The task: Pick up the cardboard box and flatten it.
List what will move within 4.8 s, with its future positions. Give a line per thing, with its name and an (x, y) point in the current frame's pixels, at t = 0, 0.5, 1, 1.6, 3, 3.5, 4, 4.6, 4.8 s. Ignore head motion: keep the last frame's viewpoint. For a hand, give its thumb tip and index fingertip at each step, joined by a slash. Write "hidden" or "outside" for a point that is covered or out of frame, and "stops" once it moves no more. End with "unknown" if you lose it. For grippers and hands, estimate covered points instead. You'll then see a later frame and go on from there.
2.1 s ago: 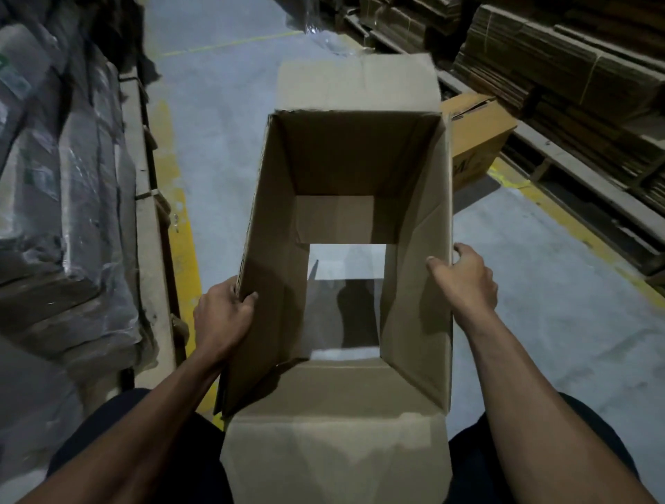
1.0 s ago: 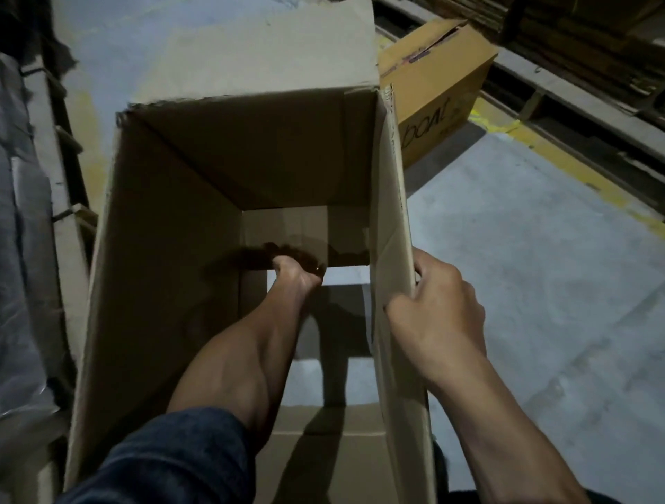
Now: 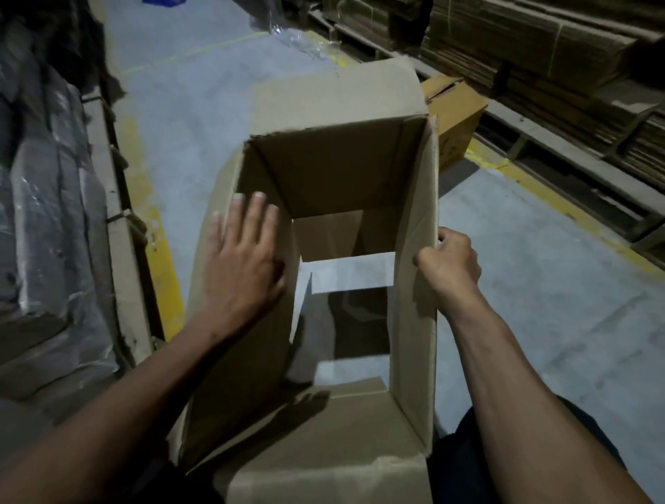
Ariel printed cardboard box: (322, 291) (364, 286) (388, 291) (341, 259) (317, 235) (298, 273) (290, 278) (273, 251) (251, 216)
left hand: (283, 267)/(268, 211) (306, 291)/(303, 247) (421, 370)/(362, 311) (336, 301)/(326, 299) unknown
right hand: (419, 249)/(423, 234) (466, 233)/(471, 226) (455, 251)/(460, 234) (369, 216)/(395, 183) (382, 268)/(391, 261) (348, 292)/(362, 280) (342, 292)/(351, 279) (343, 276)/(355, 261) (330, 235)/(347, 221)

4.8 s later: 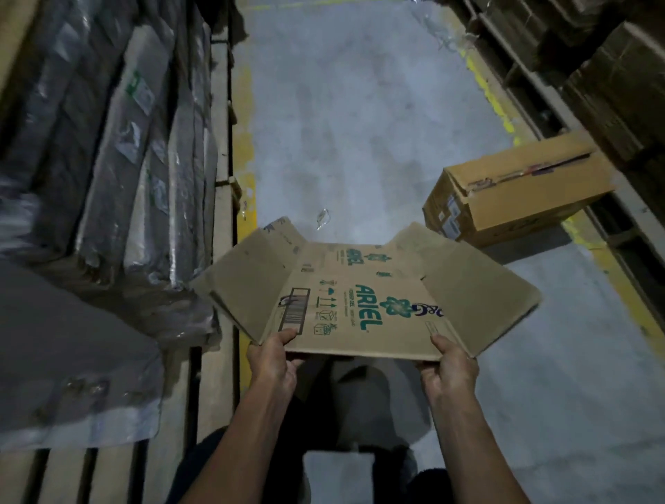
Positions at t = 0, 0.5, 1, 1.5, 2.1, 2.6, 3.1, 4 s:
Ariel printed cardboard box: (364, 291) (384, 171) hidden hidden hidden hidden outside outside
left hand: (298, 336)/(283, 332) (261, 243)/(241, 254) unknown
right hand: (425, 338)/(440, 324) (500, 236)/(509, 222) outside unknown

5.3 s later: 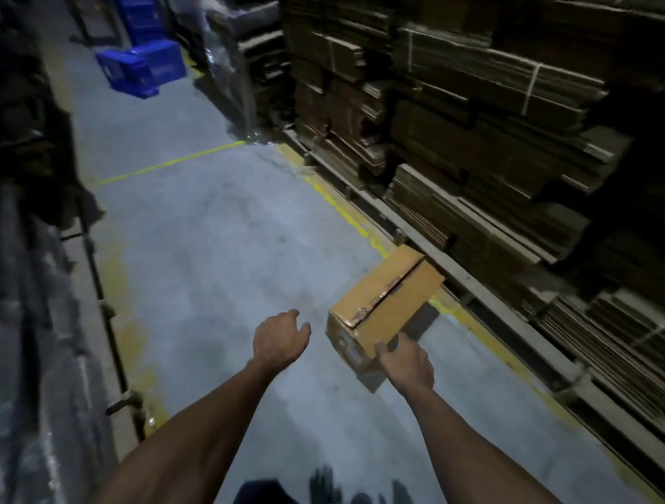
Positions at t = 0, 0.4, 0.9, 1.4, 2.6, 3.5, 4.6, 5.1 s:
brown box with Flipkart tape: (382, 307) (382, 307) (382, 307) (389, 301) (353, 404) (295, 484) (295, 498) outside
left hand: (307, 320)/(294, 310) (375, 260)/(364, 257) (377, 276)/(368, 272) (368, 295)/(362, 294) (342, 394)/(324, 410) outside outside outside
right hand: (375, 338)/(396, 336) (418, 285)/(436, 289) (400, 295)/(416, 308) (386, 309)/(396, 322) (378, 397)/(392, 397) outside/(341, 493) outside outside

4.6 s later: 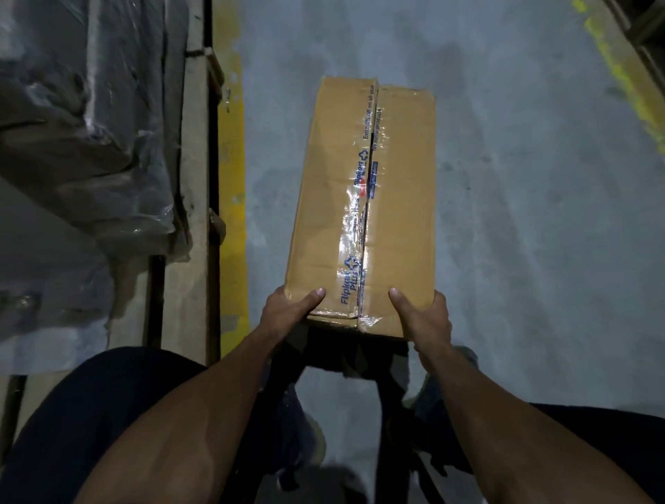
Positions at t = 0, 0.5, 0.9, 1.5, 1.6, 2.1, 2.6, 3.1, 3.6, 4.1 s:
brown box with Flipkart tape: (364, 208) (368, 210) (370, 276) (405, 172) (403, 164) (426, 156) (394, 233) (373, 285) (376, 252) (369, 242)
left hand: (324, 289)/(309, 292) (321, 252)/(305, 261) (258, 197)/(274, 211) (307, 327)/(272, 149) (311, 322)/(270, 153) (339, 230)/(297, 100) (348, 184)/(265, 30) (344, 79)/(250, 17) (321, 291)/(281, 275) (331, 265)/(295, 258)
right hand: (390, 287)/(421, 291) (417, 251)/(432, 274) (503, 211)/(487, 204) (499, 120)/(573, 98) (501, 102)/(579, 83) (437, 297)/(530, 189) (493, 197)/(611, 100) (472, 141)/(611, 56) (392, 311)/(434, 291) (407, 271)/(448, 251)

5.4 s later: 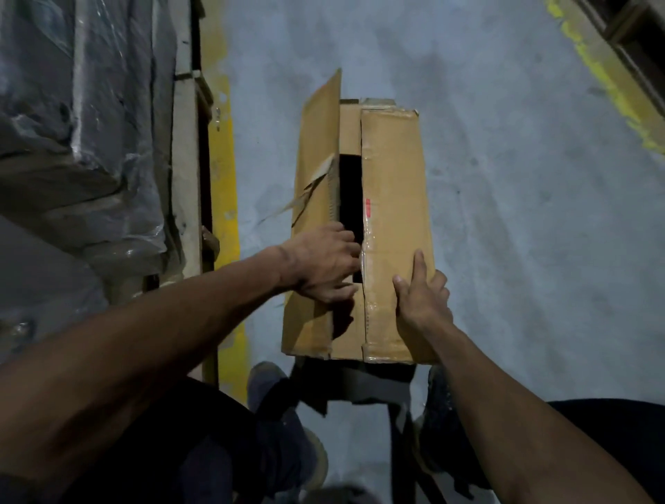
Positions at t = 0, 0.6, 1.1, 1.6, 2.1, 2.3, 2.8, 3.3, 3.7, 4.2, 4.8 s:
brown box with Flipkart tape: (359, 229) (339, 232) (352, 231) (348, 228) (357, 232) (357, 232) (360, 229) (361, 212) (362, 208) (359, 225) (340, 276)
left hand: (363, 286)/(337, 268) (292, 279)/(270, 270) (292, 269)/(287, 284) (287, 269)/(280, 284) (289, 268)/(278, 282) (288, 268)/(278, 280) (291, 262)/(283, 276) (364, 263)/(353, 257) (372, 278)/(356, 287) (360, 364)/(342, 338) (374, 418)/(339, 393)
right hand: (399, 273)/(422, 250) (396, 273)/(420, 250) (396, 273)/(418, 248) (355, 285)/(383, 287) (445, 274)/(447, 261) (430, 273)/(444, 258) (426, 261)/(431, 273) (423, 247)/(427, 256) (421, 251)/(427, 256) (419, 251)/(426, 257) (412, 299)/(419, 303)

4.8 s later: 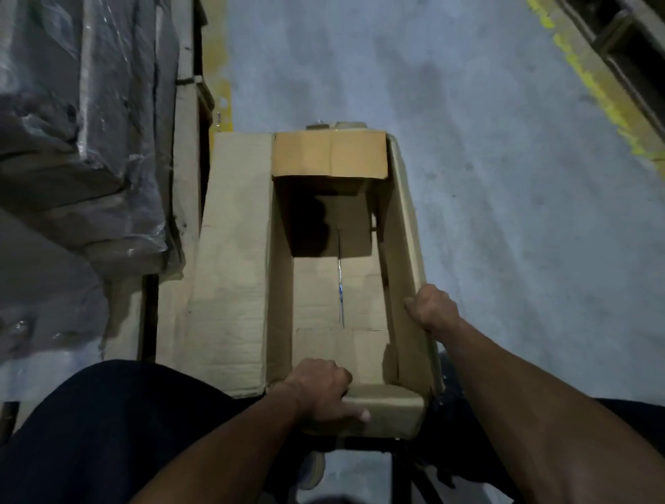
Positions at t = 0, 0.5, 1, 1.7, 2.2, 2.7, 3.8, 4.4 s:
brown box with Flipkart tape: (338, 275) (340, 270) (347, 301) (355, 297) (346, 288) (346, 293) (353, 301) (370, 216)
left hand: (371, 413)/(337, 390) (290, 245)/(257, 212) (284, 286)/(271, 256) (344, 190)/(335, 192) (353, 172)/(345, 149) (343, 176)/(339, 169) (285, 311)/(278, 302) (274, 218)/(267, 213)
right hand: (408, 298)/(415, 302) (401, 247)/(423, 239) (411, 283)/(420, 274) (413, 288)/(424, 277) (414, 288)/(421, 277) (407, 289)/(419, 275) (425, 316)/(432, 306) (471, 240)/(480, 223)

